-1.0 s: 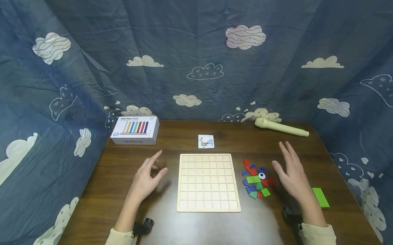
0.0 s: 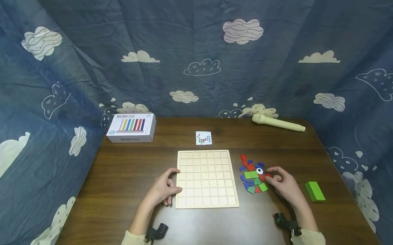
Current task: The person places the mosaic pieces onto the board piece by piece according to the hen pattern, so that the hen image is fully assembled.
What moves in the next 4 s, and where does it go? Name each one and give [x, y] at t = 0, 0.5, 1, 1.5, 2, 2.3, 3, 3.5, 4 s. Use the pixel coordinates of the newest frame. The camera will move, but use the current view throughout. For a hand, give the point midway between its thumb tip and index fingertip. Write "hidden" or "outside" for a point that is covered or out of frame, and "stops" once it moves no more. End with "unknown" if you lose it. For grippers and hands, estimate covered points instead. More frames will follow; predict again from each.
red quarter-circle piece: [262, 178] [262, 178] [260, 176] [262, 176] [262, 176] [261, 172] [227, 157] [200, 153] [191, 160]
right hand: [270, 172] [266, 176] [266, 174] [266, 175] [266, 175] [265, 172] [231, 157] [206, 153] [196, 161]

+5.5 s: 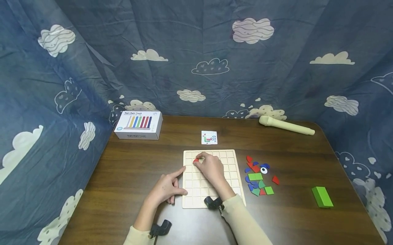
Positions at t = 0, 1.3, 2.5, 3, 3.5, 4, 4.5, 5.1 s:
red triangle piece: [250, 165] [250, 165] [250, 165] [250, 164] [249, 164] [248, 161] [208, 160] [192, 164]
right hand: [201, 159] [203, 159] [257, 162] [256, 164] [255, 164] [253, 162] [214, 161] [196, 164]

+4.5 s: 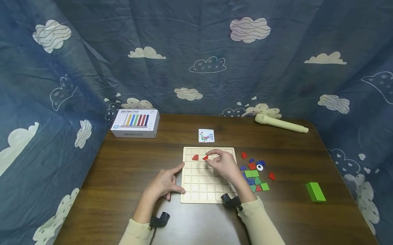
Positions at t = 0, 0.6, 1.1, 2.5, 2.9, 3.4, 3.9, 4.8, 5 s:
red triangle piece: [206, 158] [190, 162] stops
white round eye piece: [260, 167] [260, 167] [260, 167] [260, 167] [260, 167] [260, 166] [260, 166] [249, 158] [239, 155]
right hand: [211, 158] [194, 162] [194, 162] [251, 155] [270, 164] [267, 167] [266, 166] [254, 159] [245, 157]

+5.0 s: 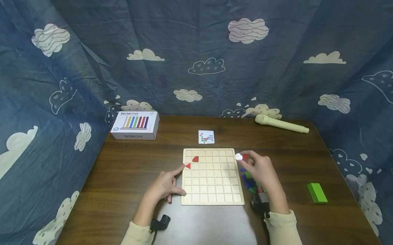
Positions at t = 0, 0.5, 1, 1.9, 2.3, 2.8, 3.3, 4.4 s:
white round eye piece: [239, 157] [217, 157] [199, 162] [195, 165] stops
right hand: [245, 158] [222, 158] [205, 162] [201, 165] [201, 165] [201, 164] [212, 161] [255, 173]

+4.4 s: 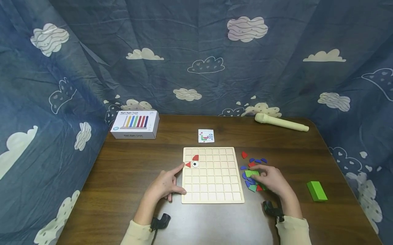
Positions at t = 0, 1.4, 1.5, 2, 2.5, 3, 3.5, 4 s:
light green square piece: [249, 174] [222, 163] [213, 164] [197, 170] stops
right hand: [255, 171] [229, 165] [221, 165] [203, 170] [203, 170] [203, 170] [207, 168] [254, 165]

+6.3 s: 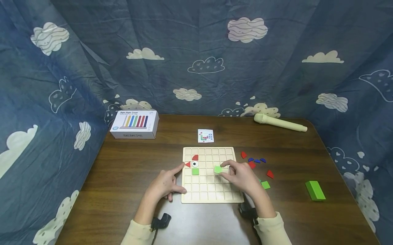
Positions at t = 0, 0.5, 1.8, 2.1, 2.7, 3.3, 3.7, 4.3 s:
light green square piece: [218, 169] [197, 176] [196, 179] stops
dark green quarter-circle piece: [257, 180] [257, 180] [257, 180] [257, 180] [257, 180] [257, 177] [257, 177] [231, 169]
right hand: [225, 171] [205, 176] [203, 177] [209, 175] [264, 176] [263, 178] [264, 176] [237, 170]

